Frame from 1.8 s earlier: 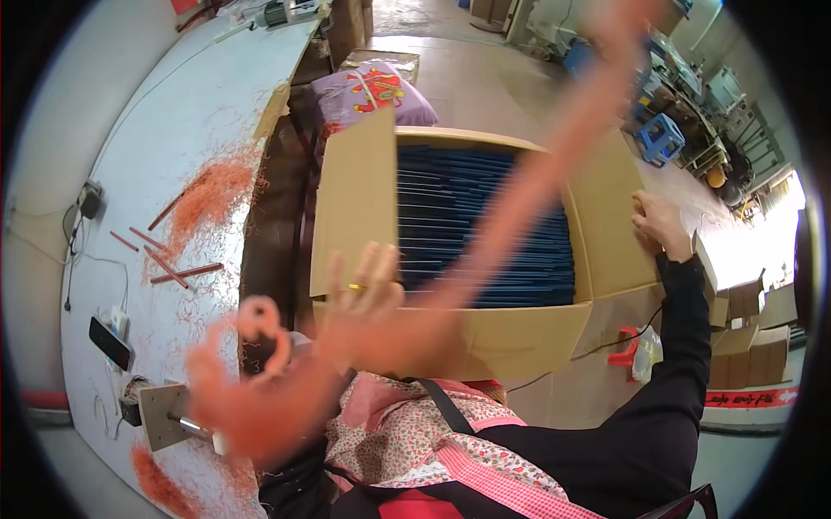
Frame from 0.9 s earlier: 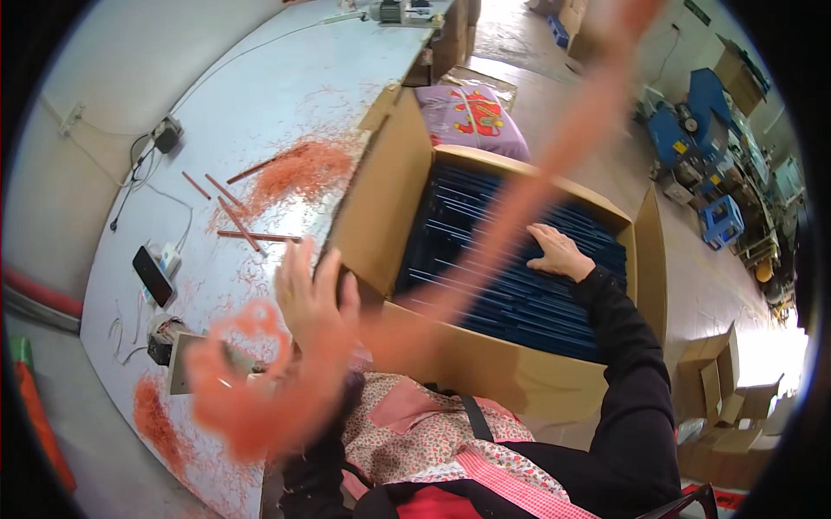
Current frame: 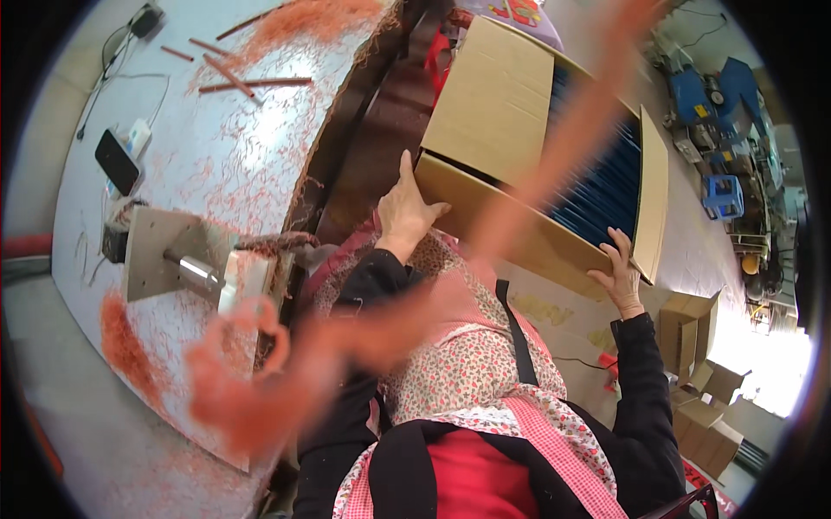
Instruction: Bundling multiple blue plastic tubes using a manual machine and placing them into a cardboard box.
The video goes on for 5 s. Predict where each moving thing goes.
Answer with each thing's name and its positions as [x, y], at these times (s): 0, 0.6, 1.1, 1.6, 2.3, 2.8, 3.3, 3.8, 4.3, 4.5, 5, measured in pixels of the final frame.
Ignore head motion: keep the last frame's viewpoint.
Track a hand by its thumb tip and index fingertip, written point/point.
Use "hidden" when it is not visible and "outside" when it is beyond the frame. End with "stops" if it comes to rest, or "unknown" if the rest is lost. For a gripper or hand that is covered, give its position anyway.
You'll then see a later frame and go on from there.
cardboard box of blue tubes: [539, 169] [556, 146] [556, 146] [568, 127] [558, 113] [577, 123] [566, 112] [577, 137] [560, 139] [565, 147] [565, 147]
left hand: [447, 208]/[406, 154] [472, 202]/[436, 153] [472, 191]/[434, 140] [501, 106]/[458, 86] [461, 88]/[434, 78] [482, 132]/[456, 123] [485, 97]/[458, 88] [432, 120]/[412, 108] [480, 229]/[475, 219] [495, 242]/[494, 232] [352, 323]/[354, 314]
right hand: [593, 274]/[605, 247] [612, 264]/[623, 234] [602, 267]/[616, 237] [598, 244]/[615, 231] [579, 239]/[599, 226] [605, 247]/[621, 236] [605, 227]/[621, 219] [631, 220]/[646, 206] [650, 225]/[661, 223] [628, 208]/[641, 173] [620, 197]/[623, 165]

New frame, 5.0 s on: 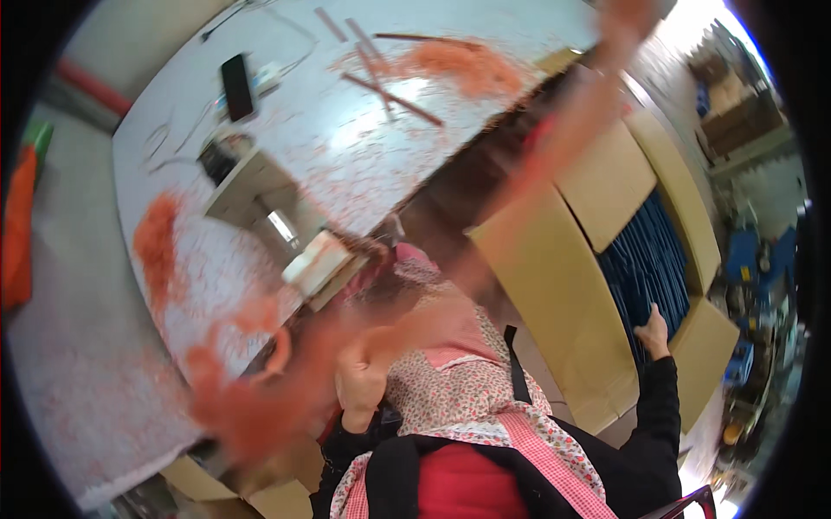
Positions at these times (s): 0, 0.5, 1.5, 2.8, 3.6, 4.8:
bunch of blue plastic tubes: hidden hidden [417, 332] [342, 370] [346, 373] [341, 353]
left hand: [387, 339]/[391, 333] [324, 367]/[331, 355] [355, 366]/[360, 317] [340, 347]/[339, 330] [346, 352]/[347, 333] [344, 328]/[344, 320]
right hand: [639, 329]/[654, 302] [668, 323]/[683, 306] [398, 370]/[395, 352] [359, 308]/[353, 317] [365, 299]/[353, 306] [342, 301]/[338, 299]

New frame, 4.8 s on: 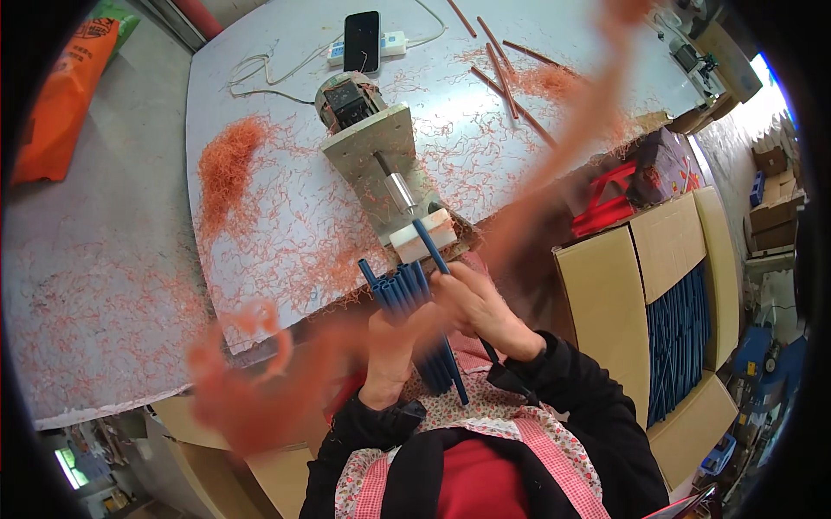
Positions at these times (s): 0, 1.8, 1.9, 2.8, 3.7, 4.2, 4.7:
bunch of blue plastic tubes: [418, 331] [428, 299] [427, 300] [439, 299] [442, 285] [434, 295] [452, 301]
left hand: [429, 306]/[428, 299] [434, 278]/[434, 275] [433, 277]/[433, 274] [444, 273]/[445, 271] [443, 261]/[447, 261] [435, 260]/[443, 265] [452, 274]/[455, 273]
right hand: [438, 280]/[431, 276] [453, 310]/[452, 279] [454, 310]/[452, 280] [461, 327]/[458, 294] [461, 319]/[458, 297] [457, 344]/[464, 321] [464, 337]/[463, 312]

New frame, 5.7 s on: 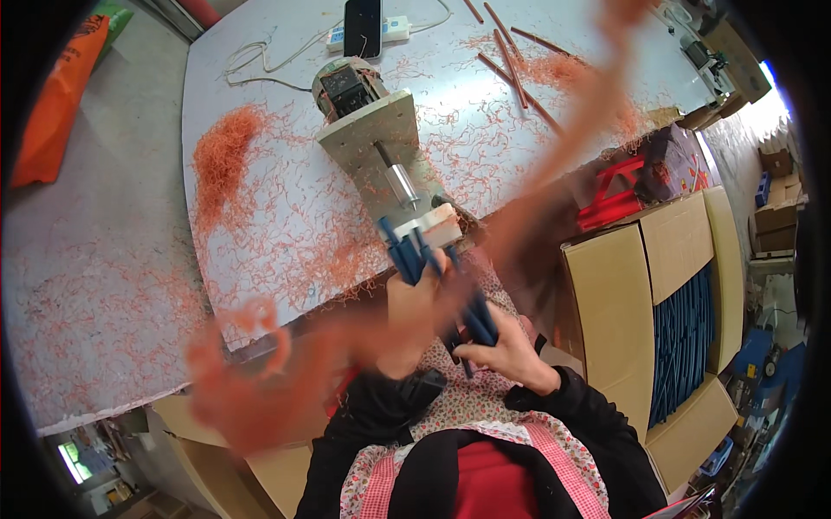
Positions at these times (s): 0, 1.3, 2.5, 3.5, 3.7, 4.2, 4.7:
bunch of blue plastic tubes: [441, 292] [466, 299] [471, 309] [476, 300] [491, 310] [491, 305] [492, 302]
left hand: [441, 255]/[453, 263] [451, 270]/[460, 270] [455, 264]/[468, 271] [452, 264]/[460, 271] [439, 258]/[456, 279] [448, 266]/[461, 273] [451, 262]/[463, 266]
right hand: [465, 344]/[467, 323] [468, 343]/[459, 305] [470, 351]/[465, 324] [477, 334]/[470, 315] [478, 351]/[472, 330] [475, 346]/[468, 321] [478, 343]/[471, 319]

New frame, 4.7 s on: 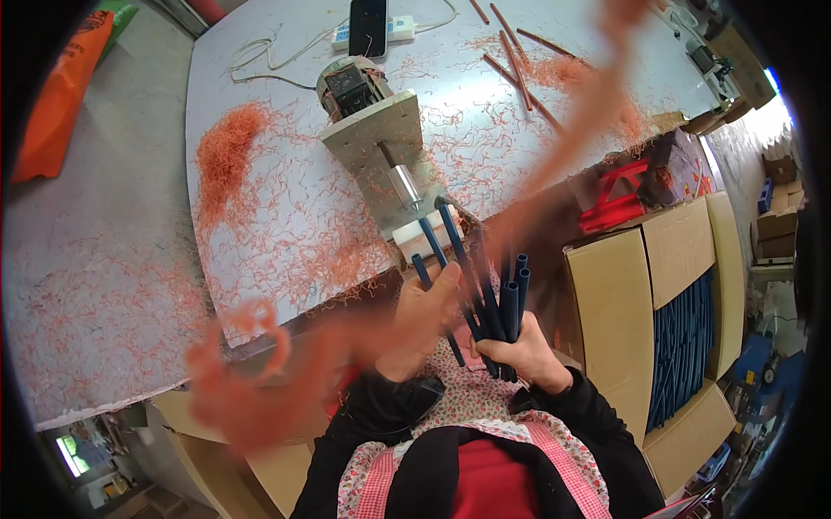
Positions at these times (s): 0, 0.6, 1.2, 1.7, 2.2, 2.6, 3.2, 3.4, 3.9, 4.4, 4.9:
bunch of blue plastic tubes: [493, 305] [484, 305] [485, 290] [489, 339] [474, 360] [469, 378] [476, 368] [481, 349] [455, 378] [417, 321] [415, 326]
left hand: [452, 264]/[465, 268] [441, 238]/[460, 255] [446, 254]/[465, 254] [355, 265]/[389, 269] [414, 368]/[414, 347] [287, 368]/[295, 351] [410, 372]/[387, 336] [465, 371]/[461, 331] [477, 347]/[477, 323] [435, 296]/[424, 283] [432, 300]/[422, 282]
right hand: [478, 346]/[472, 322] [474, 355]/[469, 317] [469, 337]/[469, 306] [491, 378]/[483, 359] [484, 399]/[472, 378] [484, 415]/[469, 389] [479, 368]/[479, 360] [477, 353]/[476, 346] [455, 323]/[441, 290] [455, 337]/[451, 321] [459, 320]/[457, 311]

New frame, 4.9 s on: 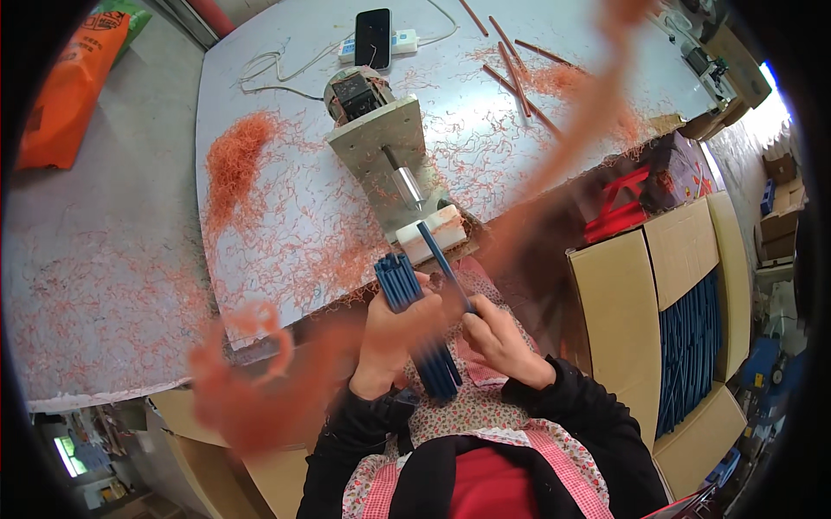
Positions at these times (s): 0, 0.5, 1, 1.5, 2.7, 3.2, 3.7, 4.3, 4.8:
bunch of blue plastic tubes: [418, 327] [426, 339] [420, 329] [433, 311] [447, 308] [442, 314] [440, 298] [453, 290] [451, 290]
left hand: [435, 299]/[425, 283] [443, 323]/[443, 308] [437, 305]/[433, 293] [439, 287]/[439, 272] [443, 285]/[446, 279] [442, 309]/[444, 294] [441, 267]/[440, 257] [452, 265]/[456, 270] [452, 266]/[455, 265]
right hand: [463, 321]/[461, 312] [467, 304]/[453, 309] [462, 301]/[453, 309] [470, 313]/[456, 306] [465, 315]/[464, 299] [465, 312]/[462, 296] [463, 338]/[461, 318] [469, 317]/[463, 293] [468, 318]/[463, 293]

